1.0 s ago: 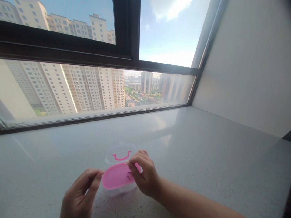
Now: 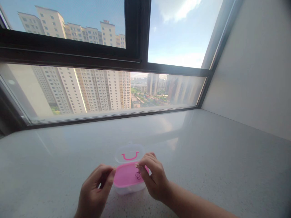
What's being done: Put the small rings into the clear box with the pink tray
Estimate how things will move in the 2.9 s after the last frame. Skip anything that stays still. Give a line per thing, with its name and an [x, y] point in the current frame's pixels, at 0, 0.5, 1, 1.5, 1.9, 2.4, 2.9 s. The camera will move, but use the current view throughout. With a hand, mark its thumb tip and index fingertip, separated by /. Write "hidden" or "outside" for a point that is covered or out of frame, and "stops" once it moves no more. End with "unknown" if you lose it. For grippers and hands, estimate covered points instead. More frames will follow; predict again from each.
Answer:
small yellowish ring: [137, 165] [138, 164] [138, 164] [138, 163] [141, 160] [141, 165] [140, 164]
small pale ring: [115, 169] [114, 168] [111, 168] [108, 167] [112, 167] [115, 171] [114, 171]
left hand: [116, 172]/[117, 173] [114, 172]/[115, 171] [111, 171]/[112, 170] [106, 169]/[107, 172] [110, 170]/[112, 175] stops

